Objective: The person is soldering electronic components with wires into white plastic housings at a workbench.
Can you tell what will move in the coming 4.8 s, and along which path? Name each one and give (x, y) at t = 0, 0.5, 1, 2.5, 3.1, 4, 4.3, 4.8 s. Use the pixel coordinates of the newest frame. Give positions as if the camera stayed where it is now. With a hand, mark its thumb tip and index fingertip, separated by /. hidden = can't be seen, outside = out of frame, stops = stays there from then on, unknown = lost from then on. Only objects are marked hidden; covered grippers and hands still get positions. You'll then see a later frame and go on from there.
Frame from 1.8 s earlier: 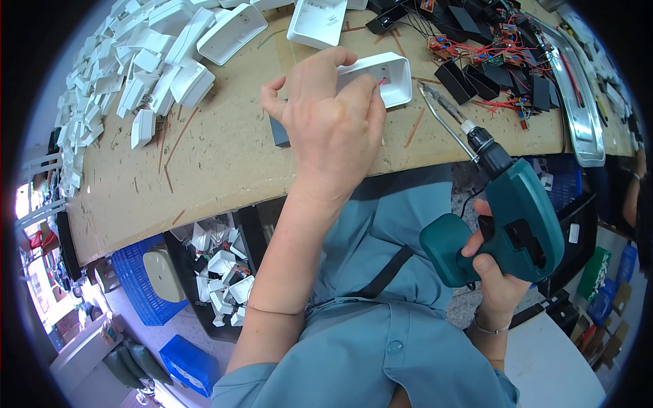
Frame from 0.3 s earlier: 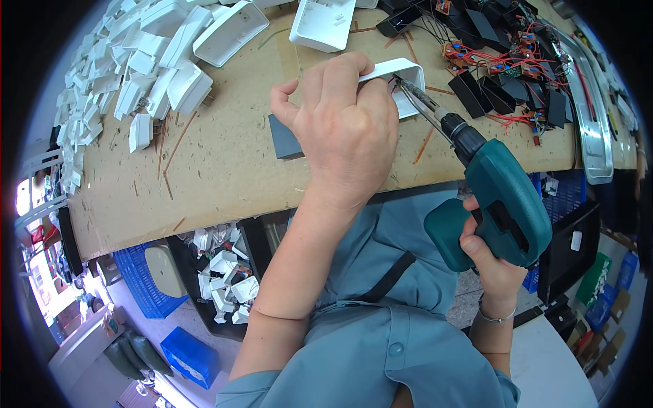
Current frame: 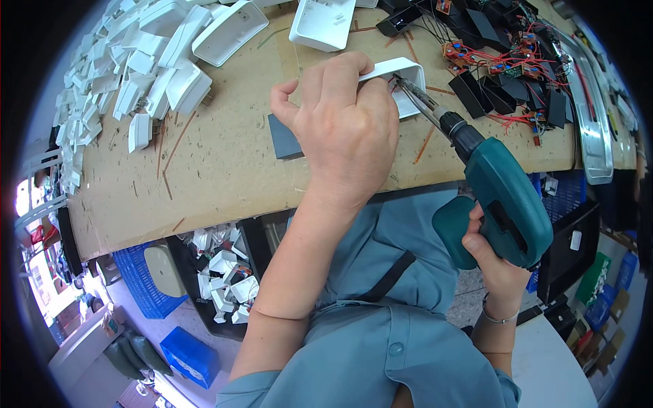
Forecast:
green soldering gun: (504, 200) (506, 199) (508, 203) (526, 234) (543, 245) (538, 236) (538, 229) (549, 235)
white plastic housing: (390, 89) (391, 88) (391, 88) (384, 83) (142, 109) (120, 160) stops
black box with wired circuit board: (286, 137) (286, 137) (286, 137) (286, 137) (239, 157) (133, 220) stops
white plastic housing: (140, 133) (140, 133) (140, 133) (140, 133) (140, 133) (135, 127) (219, 98) (332, 70)
left hand: (379, 92)/(376, 96) (380, 91)/(377, 92) (379, 91)/(380, 85) (384, 101)/(375, 85) (156, 142)/(133, 125) (142, 145)/(140, 140) (244, 127)/(236, 128) (240, 133)/(231, 132)
right hand: (462, 237)/(482, 205) (465, 235)/(483, 207) (466, 238)/(481, 219) (479, 267)/(514, 206) (503, 270)/(534, 212) (501, 264)/(534, 206) (504, 258)/(533, 200) (514, 262)/(546, 206)

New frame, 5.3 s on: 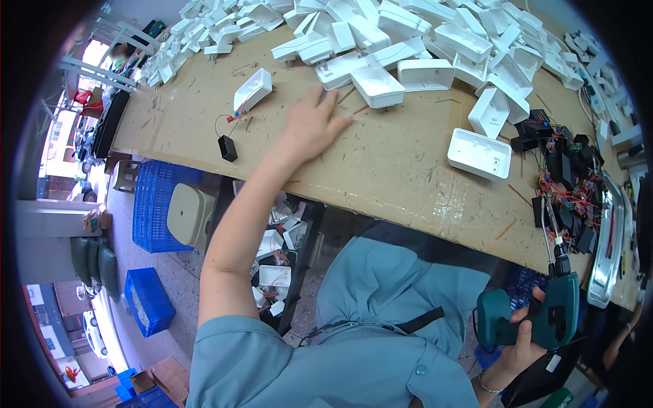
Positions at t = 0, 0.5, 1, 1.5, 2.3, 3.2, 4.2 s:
green soldering gun: (554, 309) (554, 313) (547, 319) (540, 333) (527, 342) (523, 349) hidden
thin brown scrap strips: (342, 110) (387, 129) (434, 158) (431, 168) (436, 171) hidden hidden
left hand: (347, 118)/(334, 92) (396, 156)/(384, 117) (426, 186)/(425, 149) (401, 234)/(403, 157) (445, 189)/(449, 137) (344, 228)/(346, 217) (276, 120)/(254, 120)
right hand: (528, 320)/(553, 291) (528, 324)/(554, 295) (521, 329)/(550, 301) (513, 343)/(547, 315) (498, 352)/(531, 325) (494, 358)/(528, 330) unknown

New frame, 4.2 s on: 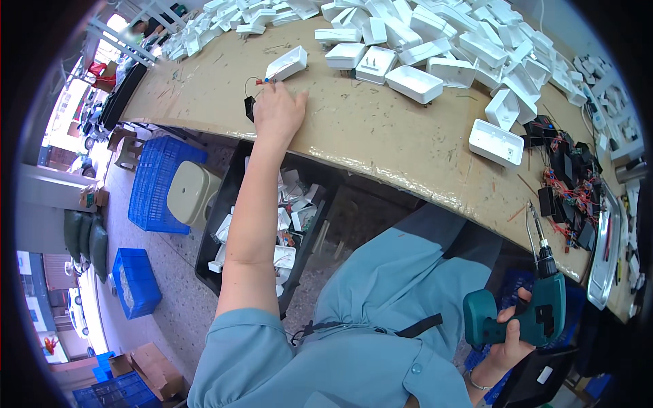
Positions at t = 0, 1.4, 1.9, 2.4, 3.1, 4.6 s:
green soldering gun: hidden (559, 313) (562, 312) (571, 311) (572, 296) (556, 216)
white plastic housing: (496, 143) (509, 168) stops
black box with wired circuit board: hidden (548, 134) (554, 131) (552, 104) (435, 128) (454, 142)
black box with wired circuit board: hidden (539, 144) (543, 132) (546, 121) (520, 135) (520, 135)
left hand: (305, 96)/(283, 94) (504, 172)/(518, 152) (538, 139)/(549, 143) (567, 100)/(565, 100) (459, 118)/(460, 118) (497, 200)/(502, 197)

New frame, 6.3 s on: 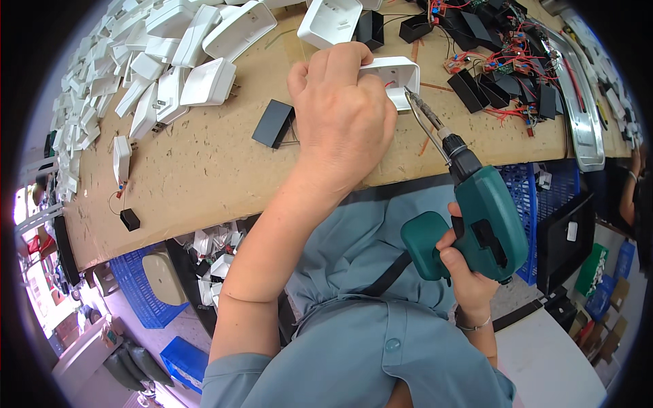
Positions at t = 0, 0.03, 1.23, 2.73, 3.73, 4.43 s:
green soldering gun: (487, 222) (487, 222) (483, 202) (484, 205) (520, 236) (517, 236)
white plastic housing: (386, 84) (386, 84) (386, 83) (386, 82) (382, 84) (370, 83)
left hand: (375, 95)/(370, 91) (376, 96)/(370, 90) (376, 93)/(374, 86) (376, 97)/(372, 91) (373, 103)/(376, 91) (378, 107)/(380, 101)
right hand: (444, 252)/(462, 208) (444, 251)/(462, 207) (437, 241)/(456, 208) (438, 248)/(465, 197) (467, 267)/(499, 206) (466, 269)/(499, 209)

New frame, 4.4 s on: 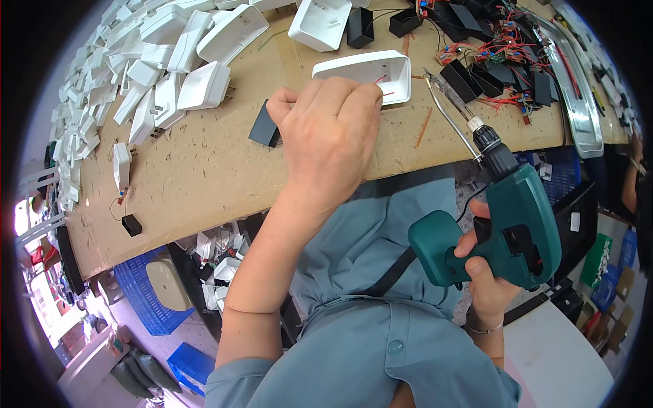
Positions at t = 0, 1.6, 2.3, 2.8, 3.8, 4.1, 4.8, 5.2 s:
green soldering gun: (518, 224) (480, 188) (482, 187) (484, 192) (483, 190) (490, 209) (524, 222) (528, 216)
white plastic housing: (362, 78) (376, 78) (377, 78) (377, 78) (377, 78) (375, 77) (369, 85) (145, 127)
black box with wired circuit board: (266, 124) (266, 124) (266, 124) (266, 124) (266, 124) (266, 124) (266, 124) (217, 151)
left hand: (372, 102)/(373, 95) (361, 79)/(360, 86) (362, 81)/(360, 87) (362, 81)/(359, 86) (364, 77)/(363, 79) (360, 77)/(358, 82) (354, 94)/(344, 71) (140, 141)/(145, 132)
right hand: (468, 260)/(499, 198) (436, 223)/(453, 190) (441, 226)/(457, 194) (439, 226)/(452, 211) (438, 227)/(453, 200) (441, 244)/(456, 214) (480, 247)/(508, 192) (486, 241)/(514, 186)

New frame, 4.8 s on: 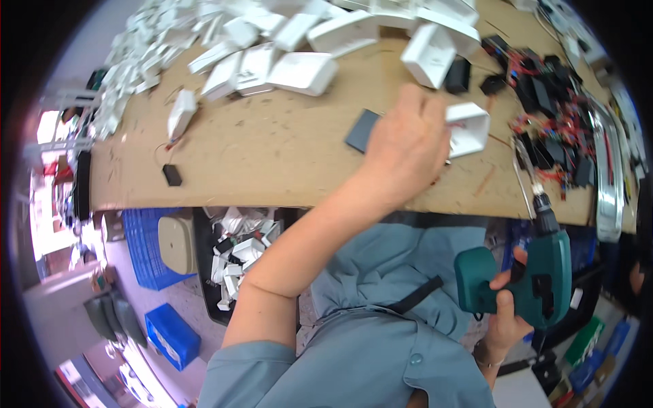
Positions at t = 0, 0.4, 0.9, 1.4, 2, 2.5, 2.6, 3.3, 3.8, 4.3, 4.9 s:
green soldering gun: (541, 278) (545, 275) (539, 271) (543, 277) (556, 286) (557, 287) (557, 285) (563, 283) (521, 239) (486, 201) (492, 181)
white plastic housing: (454, 131) (230, 87) (196, 117) (194, 123) stops
black box with wired circuit board: (363, 132) (304, 137) hidden hidden (178, 159) stops
white plastic housing: (222, 76) (222, 76) (222, 76) (184, 71) (418, 124) (427, 131) stops
black box with wired circuit board: (458, 75) (458, 75) (458, 75) (458, 75) (458, 75) (458, 75) (458, 75) (433, 21) (326, 167) hidden hidden
left hand: (440, 134)/(440, 112) (230, 96)/(234, 90) (187, 123)/(171, 108) (186, 82)/(182, 83) (456, 158)/(452, 141) (444, 78)/(451, 60) (476, 67)/(475, 46) outside (356, 163)/(362, 156) (330, 167)/(347, 154) (397, 195)/(424, 159)
right hand: (503, 290)/(534, 252) (509, 287)/(540, 249) (504, 283)/(537, 243) (508, 288)/(542, 250) (524, 293)/(555, 261) (529, 293)/(556, 263) (528, 292)/(555, 262) (536, 296)/(559, 259) (524, 285)/(506, 197) (483, 245)/(456, 163) (491, 224)/(460, 152)

